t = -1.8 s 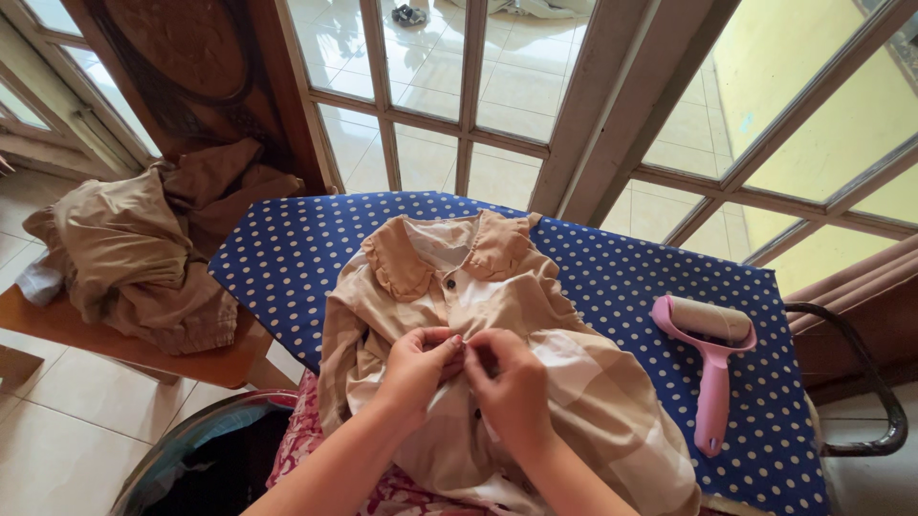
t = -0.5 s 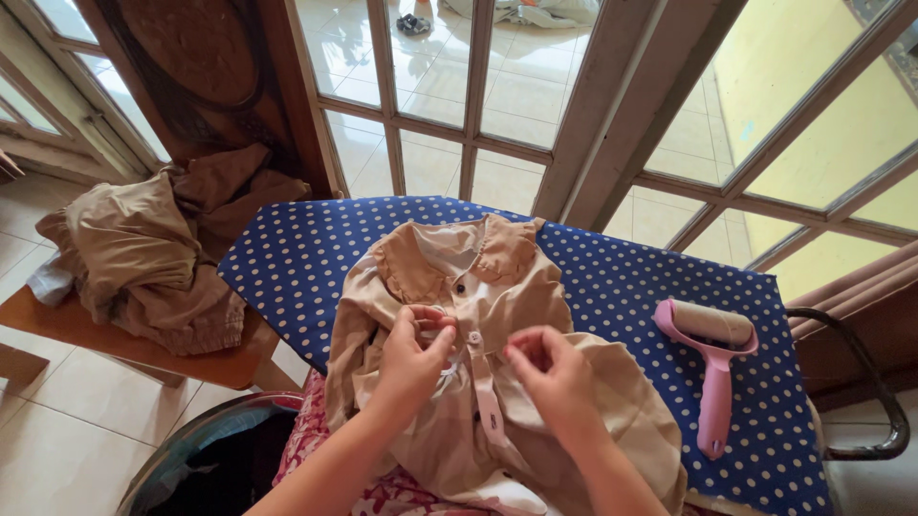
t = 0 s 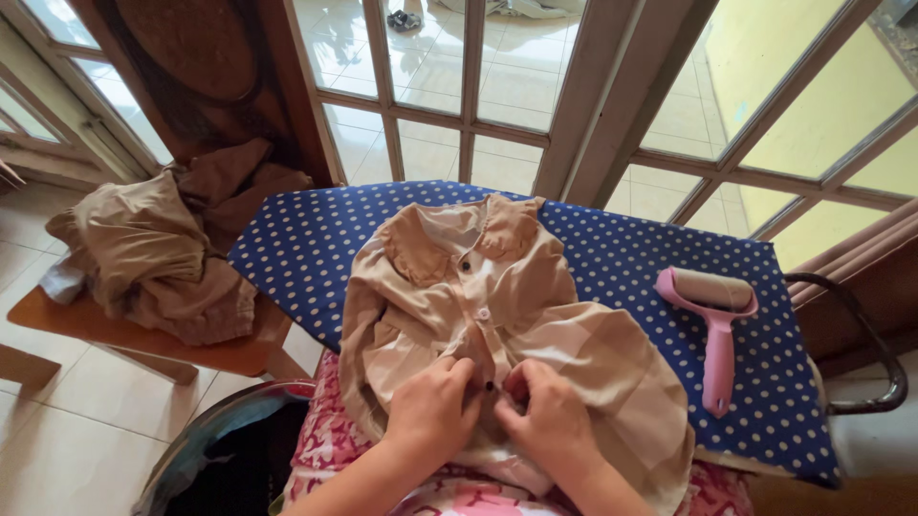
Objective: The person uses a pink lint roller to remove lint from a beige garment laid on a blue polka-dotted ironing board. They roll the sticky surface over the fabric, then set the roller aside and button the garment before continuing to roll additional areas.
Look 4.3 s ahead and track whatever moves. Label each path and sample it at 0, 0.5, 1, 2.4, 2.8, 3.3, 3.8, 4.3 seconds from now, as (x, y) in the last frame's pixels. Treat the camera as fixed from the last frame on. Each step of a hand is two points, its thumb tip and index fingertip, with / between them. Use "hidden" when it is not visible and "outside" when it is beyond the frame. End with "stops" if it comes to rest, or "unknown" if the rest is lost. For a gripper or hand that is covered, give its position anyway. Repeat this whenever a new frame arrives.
left hand: (481, 395)/(470, 382) (490, 406)/(477, 401) (481, 372)/(487, 382) (501, 408)/(498, 402) (496, 397)/(495, 391) (494, 385)/(497, 388) (459, 297)/(462, 283) (507, 384)/(498, 375)
right hand: (503, 399)/(514, 388) (522, 399)/(529, 395) (511, 412)/(513, 414) (513, 408)/(520, 399) (514, 398)/(506, 401) (507, 400)/(510, 401) (543, 389)/(547, 360) (524, 385)/(521, 374)

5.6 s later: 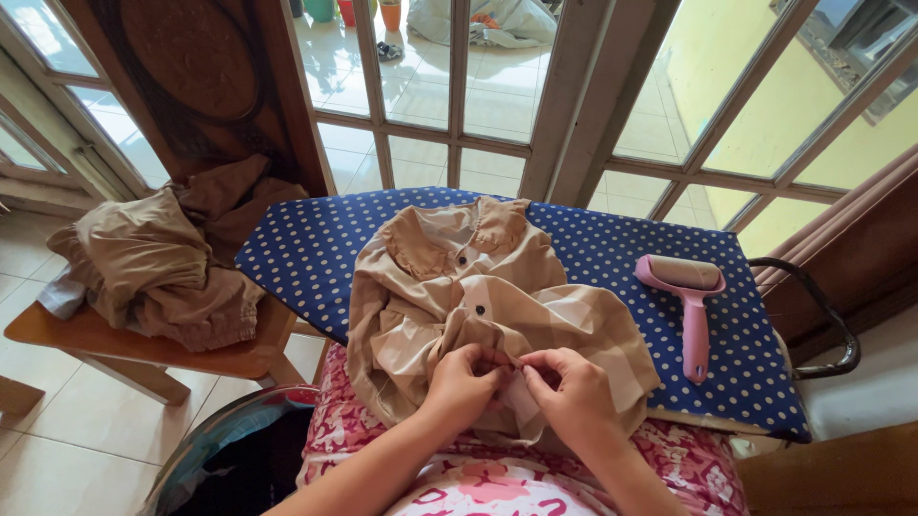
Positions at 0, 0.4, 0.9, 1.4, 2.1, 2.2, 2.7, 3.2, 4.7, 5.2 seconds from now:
beige checked collared blouse: (491, 322) (490, 322) (490, 322) (492, 322) (491, 315) (489, 312) (479, 314) (426, 306) (476, 308) (419, 288)
left hand: (509, 369)/(509, 364) (509, 373)/(508, 369) (506, 373)/(508, 369) (508, 372)/(507, 370) (505, 356)/(500, 359) (505, 353)/(501, 356) (423, 346)/(426, 336) (413, 240)/(402, 228) (431, 225)/(464, 224) (340, 198)/(355, 193)
right hand: (527, 369)/(526, 359) (530, 367)/(530, 358) (526, 372)/(525, 363) (525, 370)/(525, 366) (516, 370)/(523, 373) (517, 360)/(523, 366) (666, 322)/(647, 298) (726, 211)/(735, 174) (507, 340)/(503, 285) (561, 308)/(562, 297)

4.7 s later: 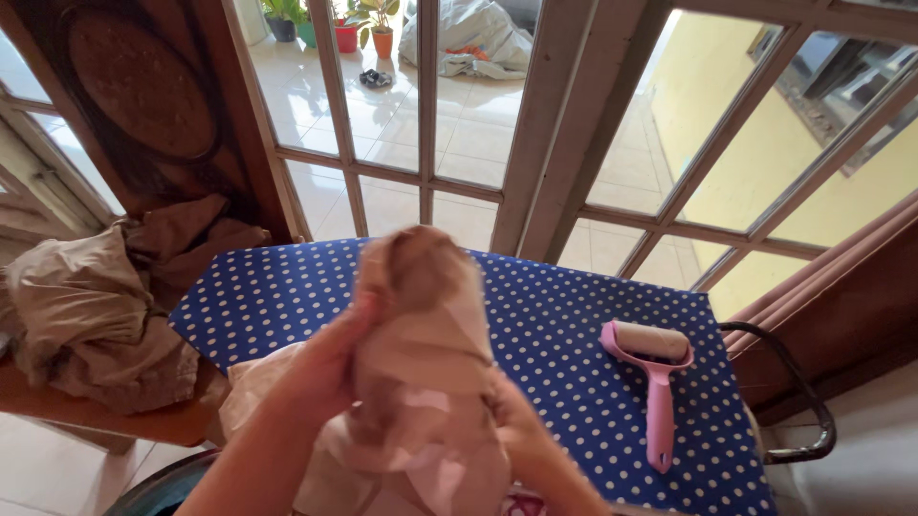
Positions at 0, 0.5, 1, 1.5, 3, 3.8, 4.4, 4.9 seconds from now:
beige checked collared blouse: (409, 394) (346, 369) (317, 384) (343, 391) (311, 378) stops
pink lint roller: (656, 371) (656, 371) (656, 371) (653, 373) (550, 371) (548, 378) stops
left hand: (360, 300)/(403, 295) (257, 270)/(285, 257) (374, 271)/(375, 271) (397, 305)/(397, 292) (397, 315)/(387, 307) (394, 321)/(386, 309) stops
right hand: (440, 433)/(443, 364) (507, 390)/(510, 376) (594, 411)/(609, 384) (620, 418)/(663, 410) (596, 365)/(590, 366) (597, 367)/(586, 377) stops

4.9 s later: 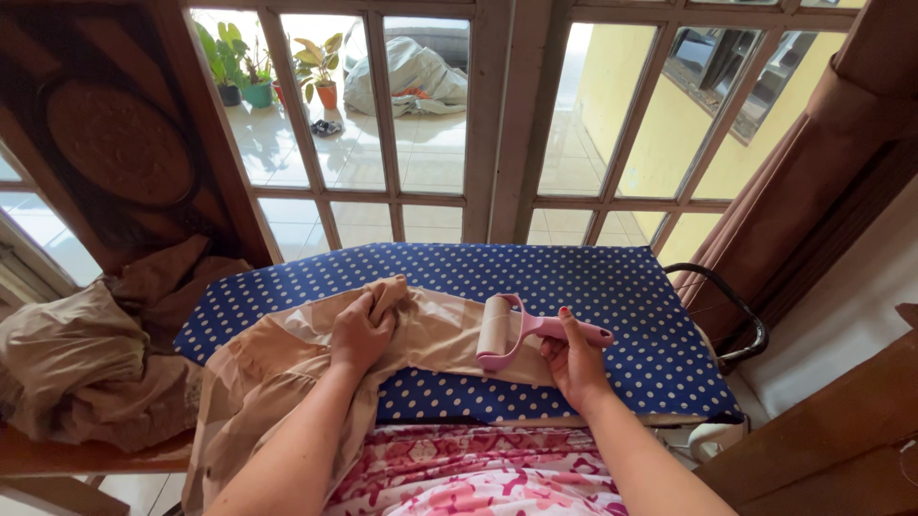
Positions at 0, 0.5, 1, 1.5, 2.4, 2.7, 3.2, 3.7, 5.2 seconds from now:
pink lint roller: (528, 330) (527, 329) (527, 328) (611, 347) (592, 342) (597, 344) (597, 344) (596, 342) (519, 310)
left hand: (390, 309)/(383, 299) (391, 309)/(382, 301) (383, 303)/(356, 280) (382, 310)/(383, 293) stops
right hand: (565, 311)/(556, 323) (564, 312)/(552, 323) (565, 312)/(555, 324) (649, 328)/(651, 323) (632, 328)/(627, 326) (638, 328)/(628, 329) (639, 328)/(627, 331) (639, 327)/(626, 330) (557, 259)/(545, 268)

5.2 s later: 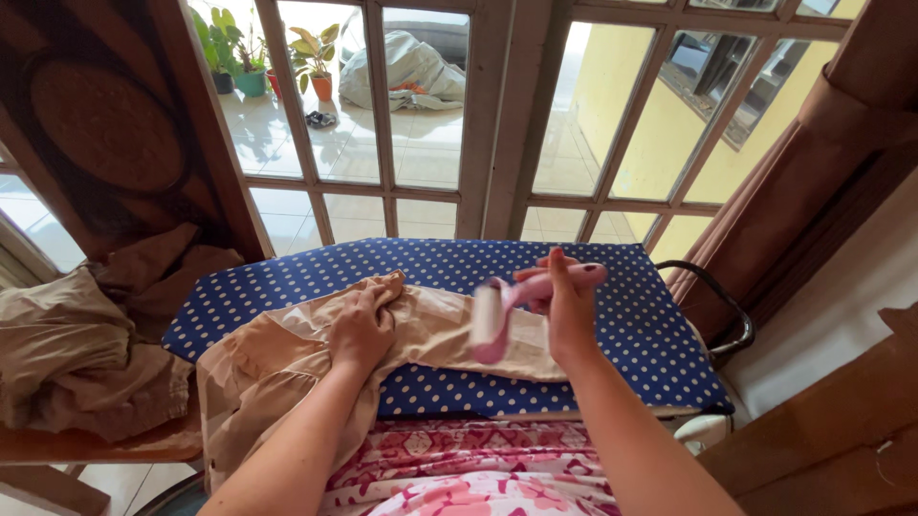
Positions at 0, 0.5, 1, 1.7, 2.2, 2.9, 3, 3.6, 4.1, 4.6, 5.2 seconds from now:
pink lint roller: (516, 304) (572, 325) (552, 325) (693, 367) (697, 390) (555, 336) (587, 337) (518, 330) (506, 326) (569, 332) (517, 322)
left hand: (384, 310)/(381, 290) (384, 309)/(381, 286) (381, 312)/(379, 282) (414, 332)/(414, 310) (398, 391)/(429, 354) (408, 338)/(410, 313) (405, 336)/(407, 312) (400, 332)/(404, 313) stops
right hand: (555, 253)/(543, 262) (608, 285)/(607, 289) (585, 291)/(581, 302) (584, 323)/(606, 338) (585, 373)/(613, 370) (598, 292)/(590, 301) (633, 291)/(621, 306) (551, 286)/(544, 301) (537, 295)/(532, 309) (598, 292)/(591, 305) (548, 292)/(540, 298)

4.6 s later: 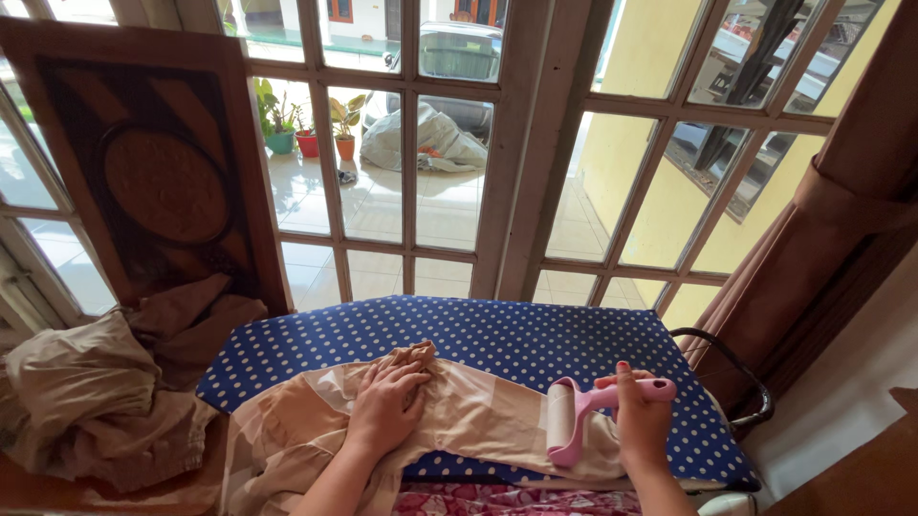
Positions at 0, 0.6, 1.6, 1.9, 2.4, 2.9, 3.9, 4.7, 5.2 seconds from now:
pink lint roller: (591, 406) (540, 392) (604, 408) (519, 395) (578, 399) (486, 388) (496, 393) (494, 423) (495, 421)
right hand: (620, 366)/(612, 379) (572, 364)/(563, 369) (642, 367)/(629, 381) (547, 359)/(535, 366) (615, 353)/(599, 363) (522, 354)/(521, 352) (487, 414)/(493, 390) (489, 434)/(494, 422) (488, 439)/(493, 425)

